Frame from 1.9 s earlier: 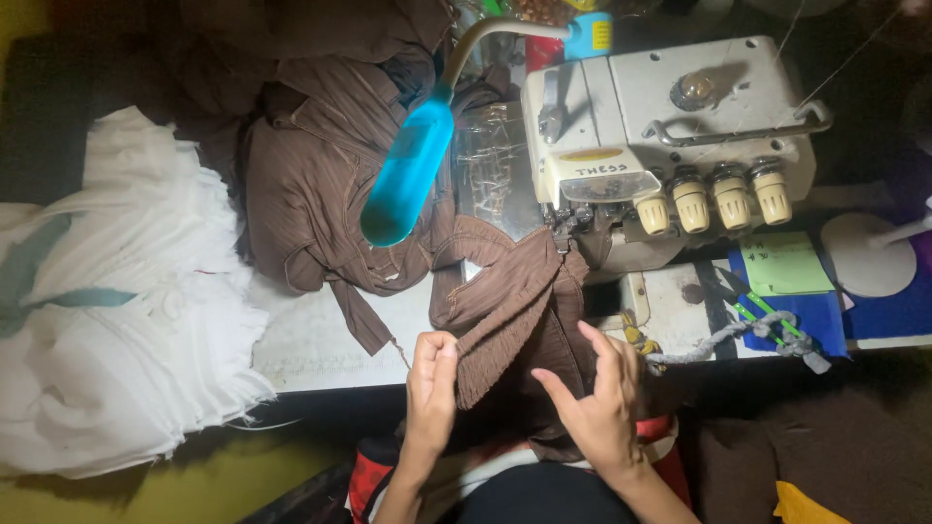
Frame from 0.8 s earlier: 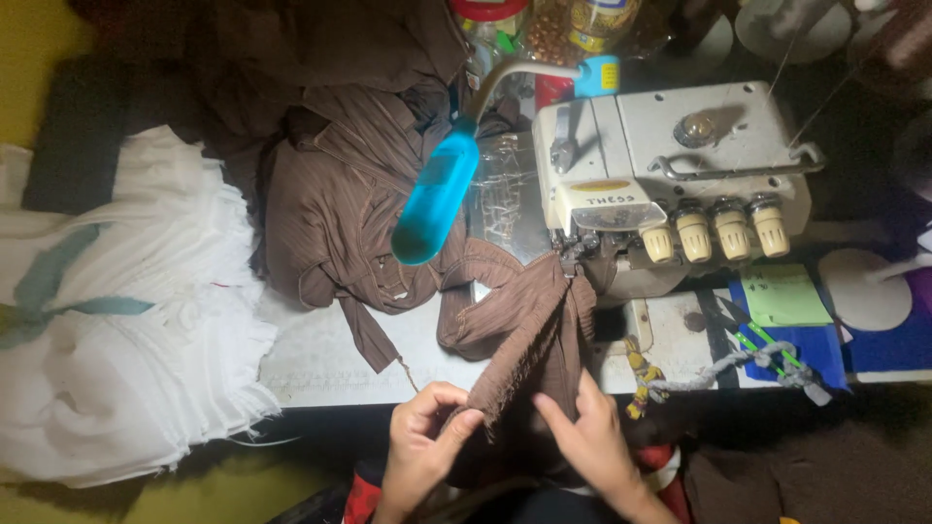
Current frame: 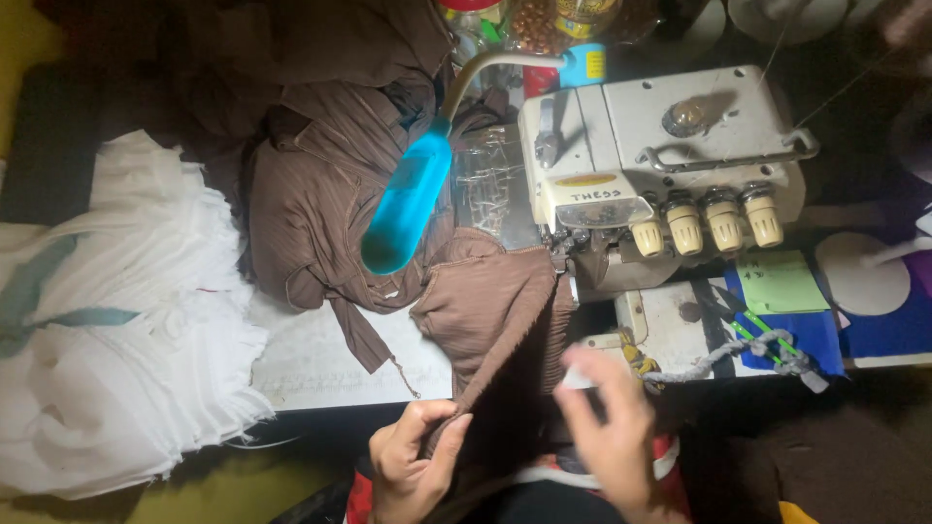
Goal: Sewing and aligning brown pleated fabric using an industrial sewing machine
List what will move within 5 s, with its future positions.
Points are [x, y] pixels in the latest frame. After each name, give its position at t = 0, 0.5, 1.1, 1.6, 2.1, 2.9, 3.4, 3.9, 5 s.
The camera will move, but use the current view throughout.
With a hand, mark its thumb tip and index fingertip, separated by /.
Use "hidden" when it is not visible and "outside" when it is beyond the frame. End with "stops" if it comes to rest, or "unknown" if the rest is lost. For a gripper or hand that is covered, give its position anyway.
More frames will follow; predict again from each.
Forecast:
brown pleated garment: [498, 327] [500, 350] [508, 364] [514, 352] [503, 326] [495, 268] [499, 261] [499, 279] [500, 243]
left hand: [466, 423]/[459, 417] [513, 478]/[500, 476] [543, 514]/[561, 494] [472, 430]/[473, 406] [478, 360]/[463, 329] [473, 205]/[441, 241] [495, 280]/[464, 247] [535, 408]/[548, 397] [536, 311]/[526, 267]
right hand: [549, 396]/[554, 367] [530, 453]/[525, 455] [547, 505]/[539, 460] [561, 490]/[543, 468] [556, 475]/[546, 458] [556, 334]/[566, 351] [570, 355]/[555, 343] [570, 424]/[564, 387] [559, 405]/[554, 379]

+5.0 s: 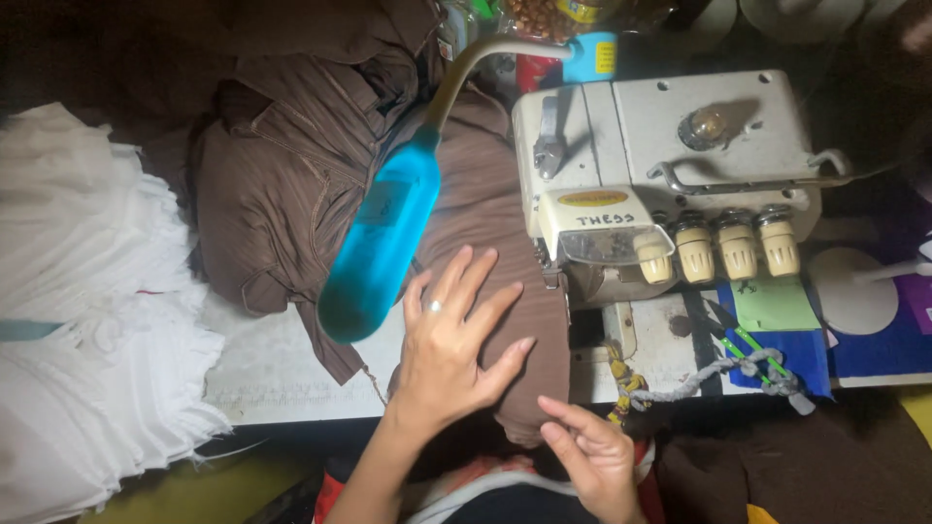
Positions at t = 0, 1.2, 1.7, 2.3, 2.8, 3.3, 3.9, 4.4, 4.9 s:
brown pleated garment: [488, 255] [461, 203] [470, 257] [470, 266] [488, 274] [486, 328] [495, 332] [490, 323] [493, 325]
left hand: [528, 340]/[520, 291] [497, 275]/[527, 262] [513, 326]/[488, 297] [522, 362]/[532, 312] [540, 343]/[549, 286] [398, 362]/[395, 336] [602, 447]/[605, 417] [593, 462]/[606, 430] [574, 432]/[605, 430]
right hand: [547, 432]/[542, 403] [577, 341]/[554, 312] [534, 363]/[519, 354] [533, 411]/[534, 359] [547, 400]/[539, 377] [536, 439]/[535, 422] [612, 443]/[596, 431] [612, 428]/[598, 419] [618, 425]/[594, 416]

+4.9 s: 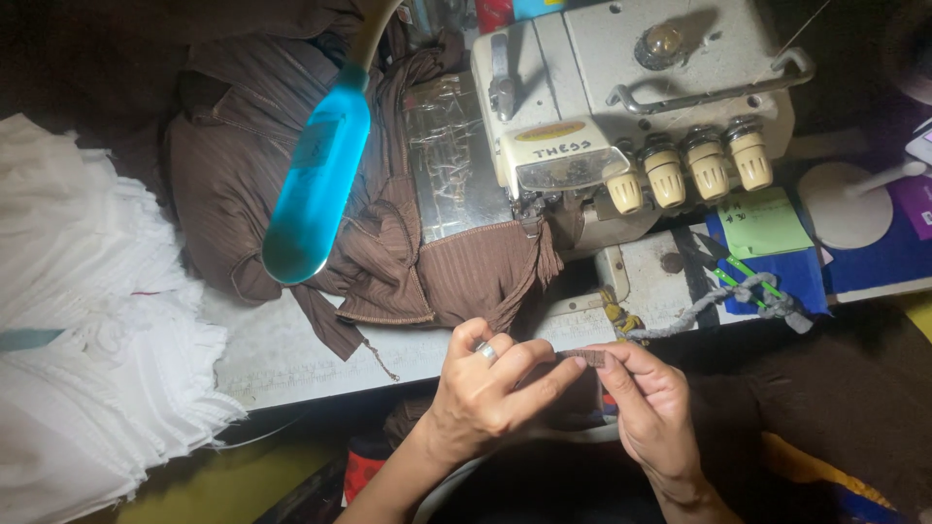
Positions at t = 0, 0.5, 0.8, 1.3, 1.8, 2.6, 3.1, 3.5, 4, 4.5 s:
brown pleated garment: [469, 277] [456, 276] [451, 277] [448, 273] [458, 285] [399, 265] [397, 259] [399, 259] [429, 270] [412, 292]
left hand: [551, 363]/[582, 359] [520, 320]/[517, 287] [484, 329]/[459, 333] [367, 180]/[353, 198] [448, 229]/[405, 193] [435, 333]/[461, 293] [413, 277]/[396, 311] [433, 266]/[408, 295] [459, 228]/[419, 248] [485, 266]/[489, 260]
right hand: [603, 359]/[581, 354] [563, 338]/[550, 336] [506, 346]/[499, 346] [513, 366]/[505, 370] [511, 364]/[508, 371] [460, 361]/[463, 357] [485, 232]/[493, 241] [491, 235]/[500, 247] [526, 271]/[487, 242] [538, 255]/[505, 235]

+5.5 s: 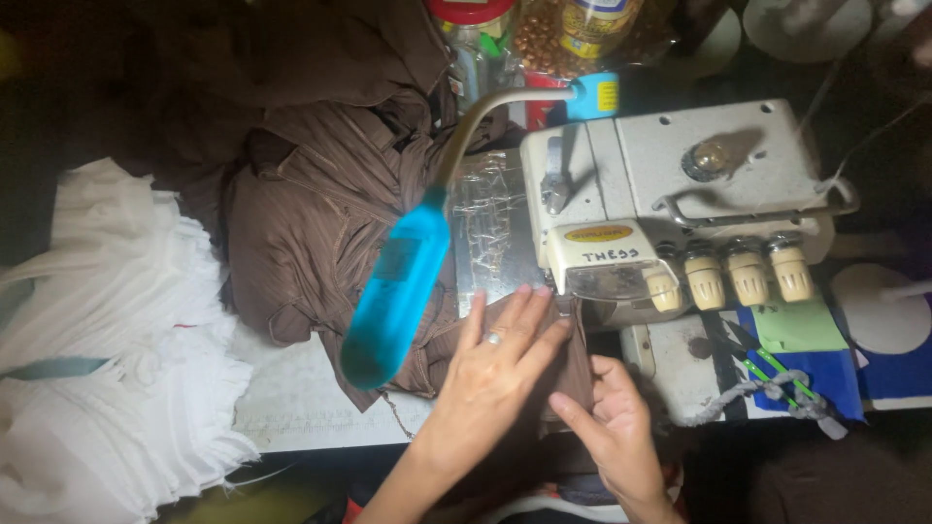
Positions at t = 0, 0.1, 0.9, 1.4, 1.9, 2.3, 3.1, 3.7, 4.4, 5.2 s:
brown pleated garment: [488, 342] [502, 344] [501, 354] [504, 350] [502, 349] [499, 354] [492, 361] [500, 362] [494, 347] [465, 291]
left hand: [538, 359]/[560, 327] [546, 379]/[559, 360] [539, 412]/[558, 411] [570, 430]/[561, 427] [569, 423]/[548, 422] [518, 433]/[507, 417] [534, 462]/[542, 446] [560, 456]/[577, 429] [547, 434]/[560, 403] [536, 312]/[544, 279]
right hand: [558, 398]/[572, 371] [555, 406]/[564, 373] [564, 437]/[560, 401] [574, 442]/[569, 414] [578, 447]/[576, 429] [582, 425]/[583, 432] [582, 423]/[573, 423] [587, 429]/[578, 434] [577, 404]/[571, 423] [594, 336]/[584, 381]

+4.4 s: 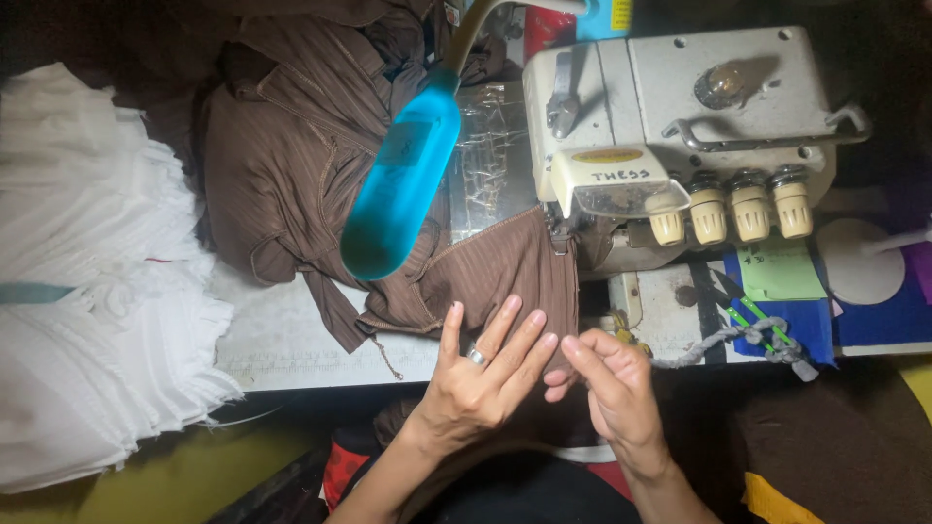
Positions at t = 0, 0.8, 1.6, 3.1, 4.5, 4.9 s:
brown pleated garment: [488, 284] [460, 224] [482, 302] [500, 275] [501, 177] [479, 197]
left hand: [540, 366]/[554, 337] [532, 248]/[542, 214] [543, 327]/[540, 267] [538, 332]/[565, 314] [472, 102]/[411, 60] [504, 341]/[516, 317]
right hand: [568, 343]/[561, 362] [587, 278]/[575, 323] [576, 372]/[576, 363] [620, 435]/[649, 439] [555, 391]/[555, 390] [543, 437]/[536, 423]

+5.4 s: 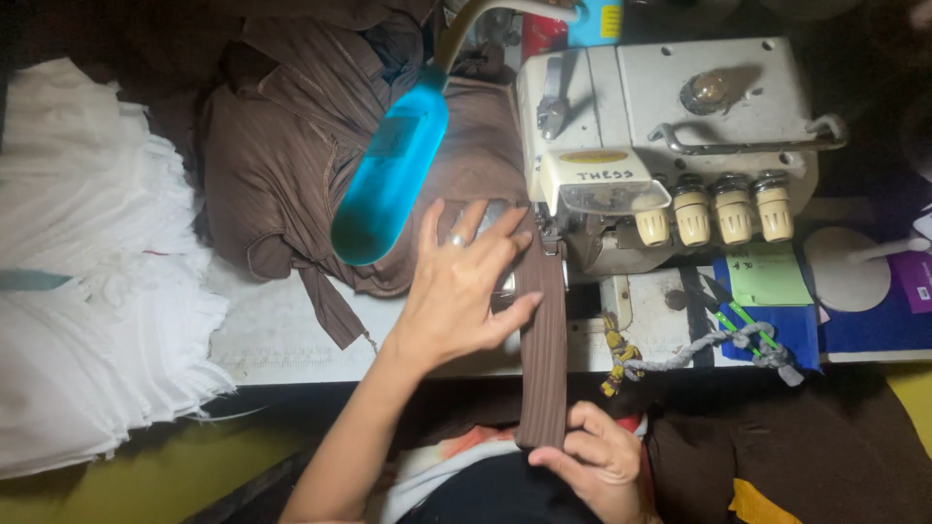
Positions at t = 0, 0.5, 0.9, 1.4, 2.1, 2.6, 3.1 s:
brown pleated garment: [481, 182] [511, 175] [517, 189] [531, 218] [529, 218] [525, 210] [523, 206]
left hand: [540, 297]/[524, 244] [517, 203]/[504, 158] [493, 330]/[509, 312] [537, 435]/[555, 426] [546, 469]/[566, 451] [557, 423]/[561, 384] [539, 337]/[541, 292]
right hand: [532, 452]/[553, 459] [543, 353]/[563, 372] [543, 389]/[539, 377] [606, 408]/[543, 403] [567, 451]/[577, 388] [555, 451]/[567, 424] [543, 371]/[550, 335]

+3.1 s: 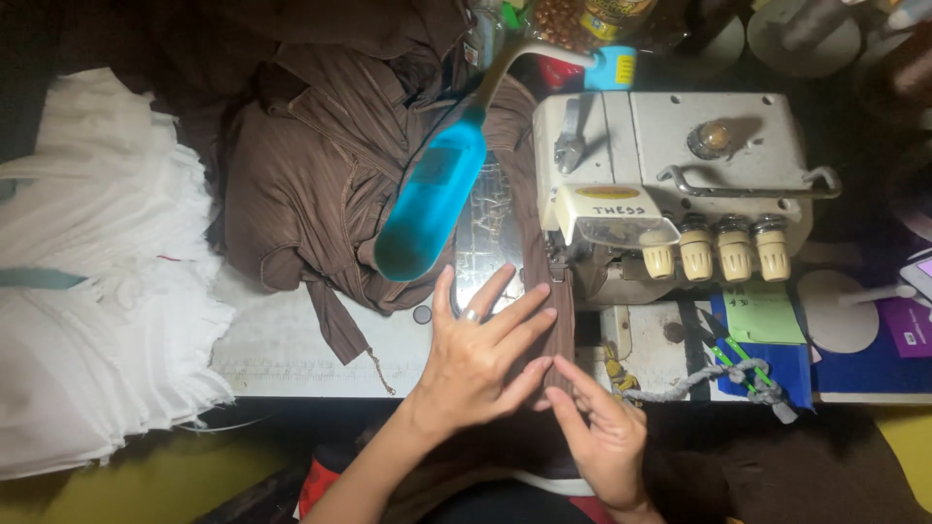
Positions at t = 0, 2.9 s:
brown pleated garment: [529, 233] [346, 217]
right hand: [548, 394]/[556, 359] outside

